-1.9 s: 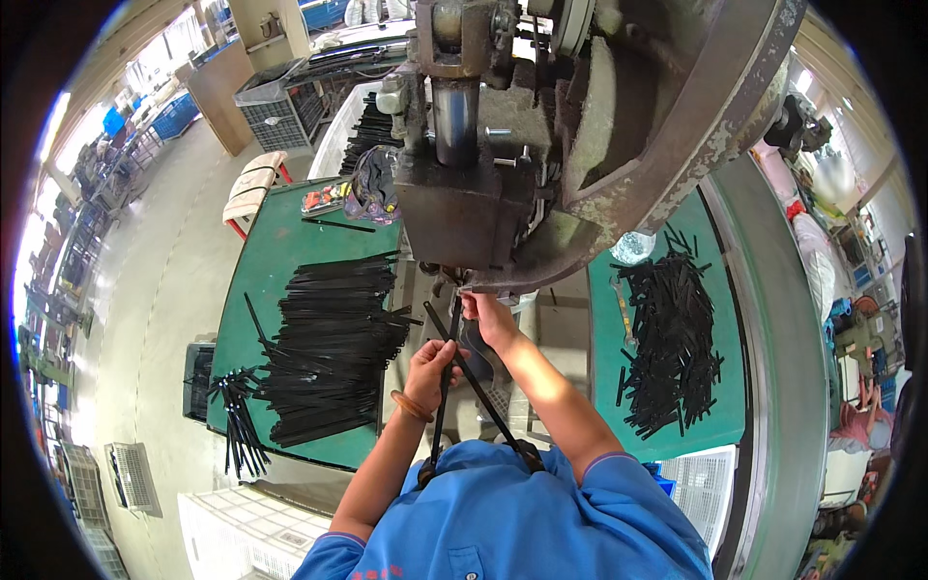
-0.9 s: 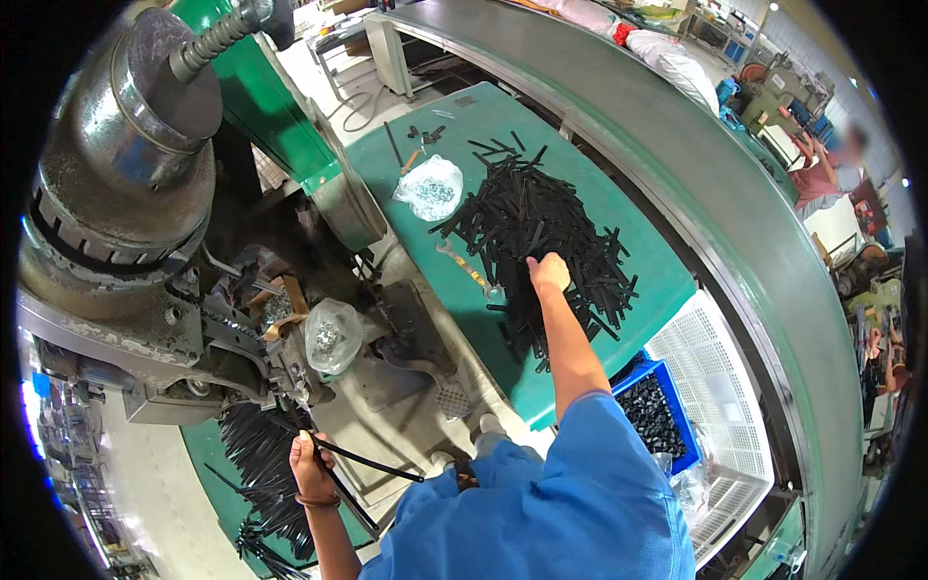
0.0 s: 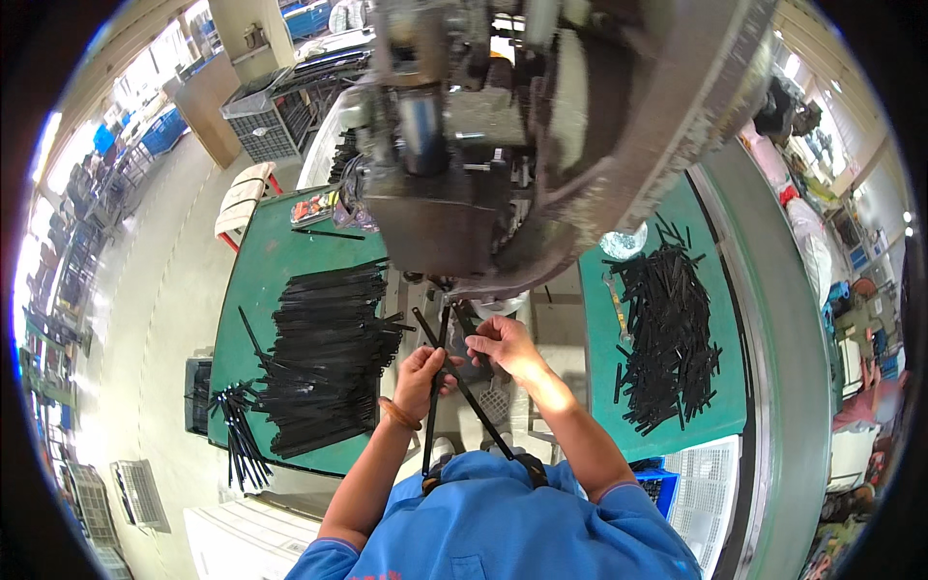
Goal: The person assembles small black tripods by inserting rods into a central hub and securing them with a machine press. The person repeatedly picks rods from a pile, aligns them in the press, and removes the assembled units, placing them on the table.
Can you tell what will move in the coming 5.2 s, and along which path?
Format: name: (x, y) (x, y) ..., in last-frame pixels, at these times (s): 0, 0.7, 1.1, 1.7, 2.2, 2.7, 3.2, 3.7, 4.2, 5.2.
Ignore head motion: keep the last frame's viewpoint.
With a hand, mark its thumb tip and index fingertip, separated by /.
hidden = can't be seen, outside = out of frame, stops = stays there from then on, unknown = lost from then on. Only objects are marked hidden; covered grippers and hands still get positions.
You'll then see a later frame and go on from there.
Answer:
crossed pair of riveted black rods: (439, 355) (442, 350) (443, 355) (421, 358) (369, 397) (384, 400) (413, 392) (415, 389) (425, 384) (468, 353)
short black metal strip: (465, 322) (462, 329) (471, 327) (458, 306) (381, 342) (404, 340) (435, 338) (448, 338) (464, 336) (511, 314)
short black metal strip: (473, 336) (478, 379) (506, 415) (499, 368) (438, 331) (438, 320) (438, 320) (432, 323) stops
left hand: (439, 350)/(444, 359) (446, 346)/(451, 356) (446, 346)/(451, 357) (422, 349)/(429, 356) (364, 390)/(375, 393) (383, 395)/(393, 400) (413, 391)/(423, 395) (418, 387)/(427, 391) (425, 380)/(432, 390) (474, 351)/(478, 358)
right hand: (471, 339)/(479, 338) (482, 359)/(487, 367) (509, 395)/(512, 405) (501, 346)/(503, 361) (446, 307)/(448, 328) (478, 273)/(482, 257) (494, 262)/(495, 254) (444, 299)/(454, 297) (441, 292)/(451, 298) (487, 394)/(484, 404)

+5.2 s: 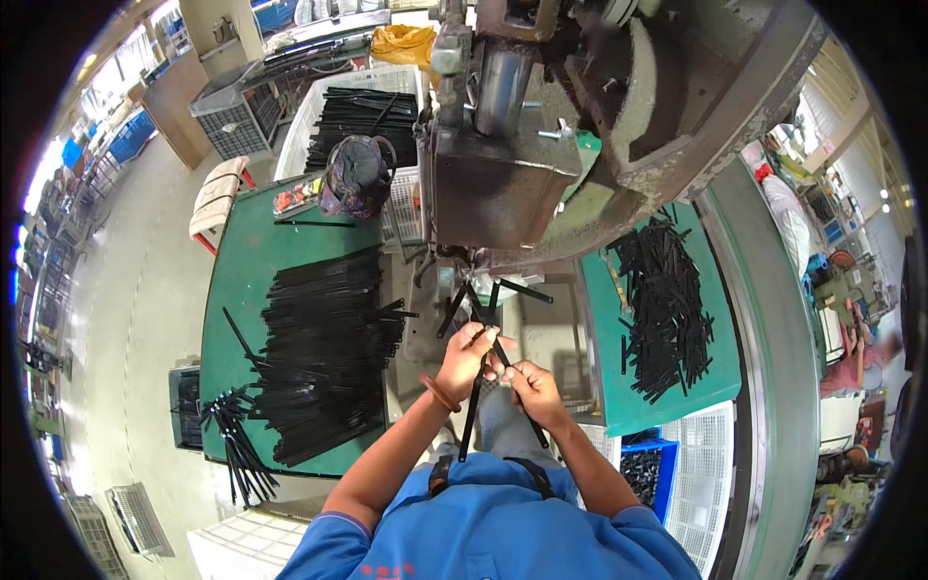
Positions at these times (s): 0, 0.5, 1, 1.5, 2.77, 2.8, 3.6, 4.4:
crossed pair of riveted black rods: (486, 333) (489, 332) (445, 350) (343, 455) (227, 444) (229, 442) (231, 443) hidden
short black metal strip: (526, 291) (523, 291) (424, 350) (323, 408) hidden hidden hidden hidden
short black metal strip: (452, 309) (453, 305) (358, 380) (270, 450) hidden hidden hidden hidden
long flat black rod: (238, 336) (238, 336) (238, 336) (238, 336) (238, 336) (238, 336) (235, 343) (356, 296)
long flat black rod: hidden hidden hidden hidden hidden hidden (275, 363) (432, 310)
left hand: (493, 331)/(496, 338) (496, 326)/(498, 334) (457, 352)/(454, 348) (342, 448)/(342, 425) (229, 434)/(221, 427) (230, 435)/(223, 427) (257, 348)/(256, 354) (380, 326)/(387, 326)
right hand: (508, 373)/(505, 384) (510, 368)/(508, 380) (468, 401)/(469, 393) (504, 260)/(497, 244) (533, 260)/(529, 249) (534, 261)/(528, 251) (548, 293)/(546, 289) (517, 297)/(519, 296)

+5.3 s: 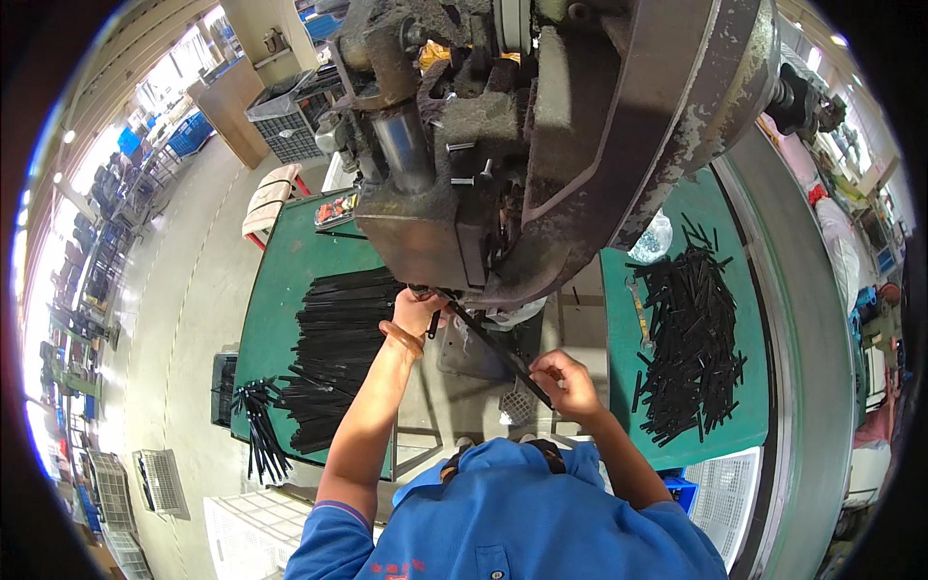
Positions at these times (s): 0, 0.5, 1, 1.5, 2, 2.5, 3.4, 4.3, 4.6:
long flat black rod: (434, 316) (447, 313) (427, 324) (392, 396) (512, 345) (478, 368) (445, 365) stops
long flat black rod: (496, 348) (487, 344) (470, 317) (476, 311) (486, 317) (493, 332) (469, 369) (481, 371) (492, 365)
left hand: (444, 298)/(444, 298) (442, 288)/(444, 283) (429, 307)/(432, 306) (373, 418)/(373, 412) (459, 345)/(454, 339) (475, 348)/(487, 342) (452, 350)/(462, 348) (458, 351)/(470, 340) (459, 347)/(469, 343)
right hand: (538, 375)/(538, 370) (511, 374)/(512, 369) (477, 318)/(481, 312) (502, 308)/(507, 302) (551, 372)/(544, 368) (510, 348)/(498, 329) (487, 374)/(481, 367) (484, 352)/(476, 349) (487, 358)/(489, 334)

